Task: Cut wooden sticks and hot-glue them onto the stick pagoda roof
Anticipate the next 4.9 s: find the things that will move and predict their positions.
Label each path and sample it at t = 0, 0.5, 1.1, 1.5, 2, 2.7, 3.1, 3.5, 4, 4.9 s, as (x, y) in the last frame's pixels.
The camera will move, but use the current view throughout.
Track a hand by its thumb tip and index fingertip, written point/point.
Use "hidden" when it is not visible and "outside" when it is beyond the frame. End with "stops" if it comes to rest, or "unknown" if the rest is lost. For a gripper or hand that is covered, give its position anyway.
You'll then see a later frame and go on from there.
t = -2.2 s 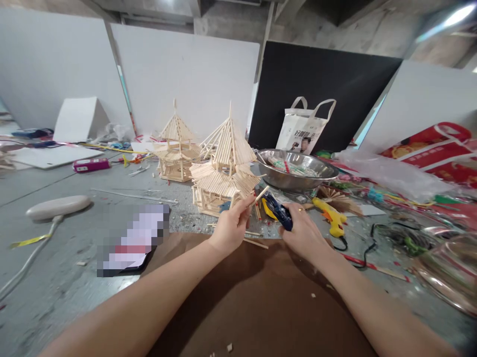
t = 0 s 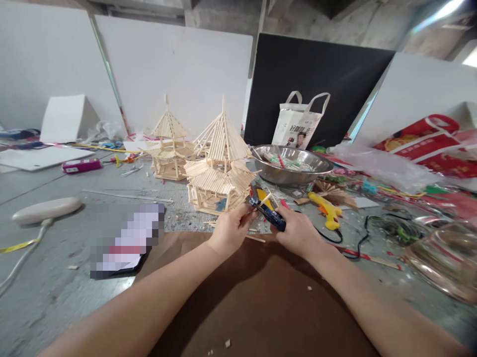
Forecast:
blue cutting pliers: (271, 214) (269, 214) (264, 220) (264, 220) (266, 214) (274, 211) (275, 210) (289, 213) stops
short wooden stick: (264, 200) (263, 199) (259, 199) (257, 200) (254, 200) (263, 204) (260, 205) (254, 206) (256, 207) hidden
left hand: (255, 213)/(254, 215) (254, 208)/(259, 212) (248, 215)/(250, 222) (248, 215)/(250, 222) (250, 208)/(251, 216) (258, 210)/(259, 218) (256, 209)/(255, 219) (254, 207)/(253, 218) (253, 208)/(255, 219) (238, 227)/(239, 232)
right hand: (276, 226)/(275, 222) (271, 225)/(270, 221) (268, 231)/(271, 236) (268, 232)/(272, 236) (270, 227)/(272, 230) (277, 221)/(266, 206) (272, 215)/(271, 198) (258, 205)/(253, 203) (260, 207)/(262, 208) (256, 225)/(260, 233)

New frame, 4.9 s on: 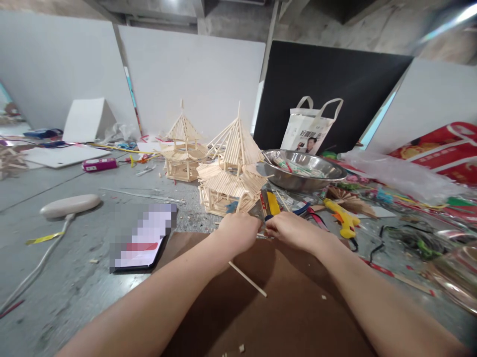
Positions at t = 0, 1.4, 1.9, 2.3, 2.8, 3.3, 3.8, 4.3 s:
left hand: (250, 231)/(251, 236) (242, 168)/(240, 175) (244, 162)/(240, 170) (244, 161)/(238, 168) (243, 161)/(237, 169) stops
right hand: (268, 230)/(273, 238) (263, 214)/(257, 200) (261, 220)/(253, 217) (261, 222)/(253, 220) (261, 221)/(254, 219) (254, 172)/(241, 152) (253, 173)/(238, 155) (252, 174)/(237, 156)

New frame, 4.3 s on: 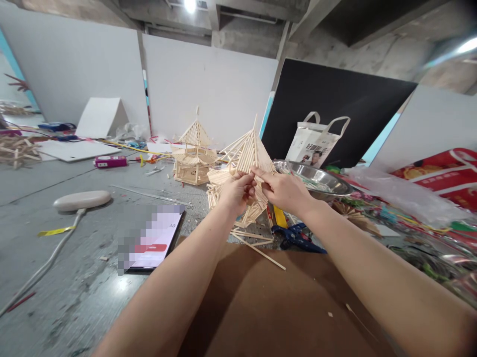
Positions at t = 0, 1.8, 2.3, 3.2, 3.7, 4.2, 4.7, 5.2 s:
yellow hot glue gun: (359, 239) (359, 239) (369, 218) (388, 173) (315, 164) (289, 167) stops
right hand: (265, 184)/(252, 166) (317, 204)/(309, 202) unknown

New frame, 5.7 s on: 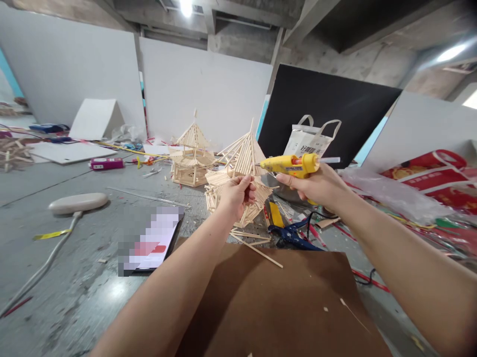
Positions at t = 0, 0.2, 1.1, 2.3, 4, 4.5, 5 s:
yellow hot glue gun: (294, 166) (292, 166) (289, 167) (288, 167) (335, 214) (337, 217) (330, 229)
left hand: (251, 174)/(253, 180) (250, 174)/(253, 179) (255, 174)/(250, 181) (255, 175)/(250, 181) (251, 244)/(250, 246) (253, 250)/(252, 253) (254, 250)/(252, 254)
right hand: (277, 175)/(290, 187) (276, 176)/(285, 184) (274, 178)/(282, 184) (273, 178)/(279, 182) (319, 216)/(323, 218) (335, 204)/(332, 219) (326, 213)/(331, 226)

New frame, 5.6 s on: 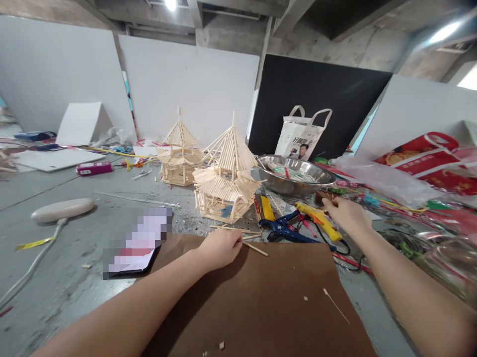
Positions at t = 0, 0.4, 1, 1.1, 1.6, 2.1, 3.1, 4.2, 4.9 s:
yellow hot glue gun: (319, 219) (319, 219) (319, 219) (319, 219) (316, 218) (322, 218) (337, 219) stops
left hand: (239, 242)/(238, 246) (232, 236)/(234, 238) (234, 238)/(237, 238) (234, 239)/(237, 237) (235, 239)/(238, 238) (235, 239)/(238, 237) (235, 239)/(238, 241) (245, 175)/(245, 182) (237, 169)/(238, 177)
right hand: (322, 199)/(327, 206) (266, 207)/(266, 209) (258, 215)/(258, 218) (267, 215)/(267, 218) (319, 219)/(319, 221) unknown

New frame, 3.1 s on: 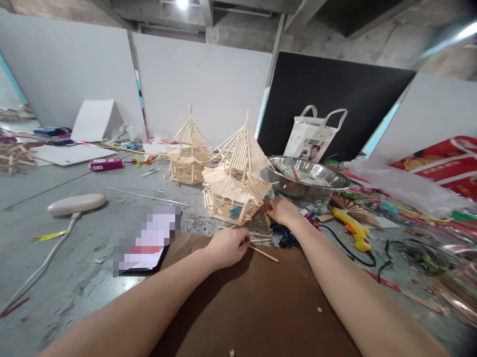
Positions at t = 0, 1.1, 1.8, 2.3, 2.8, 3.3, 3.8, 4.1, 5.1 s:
short wooden stick: hidden (257, 177) (251, 172) (249, 172) (251, 175) (251, 175) (250, 176) (250, 178) (281, 226)
left hand: (245, 242)/(248, 244) (261, 178)/(260, 184) (250, 170)/(252, 179) (249, 170)/(250, 178) (253, 176)/(250, 177) (253, 174)/(251, 180) (253, 174)/(250, 180) (253, 174)/(250, 180) (285, 231)/(275, 237)
right hand: (271, 210)/(270, 210) (259, 171)/(262, 176) (256, 168)/(257, 173) (255, 173)/(247, 165) (257, 175)/(247, 164) (262, 176)/(255, 163) (279, 185)/(272, 175) (293, 199)/(285, 194) (302, 228)/(299, 233)

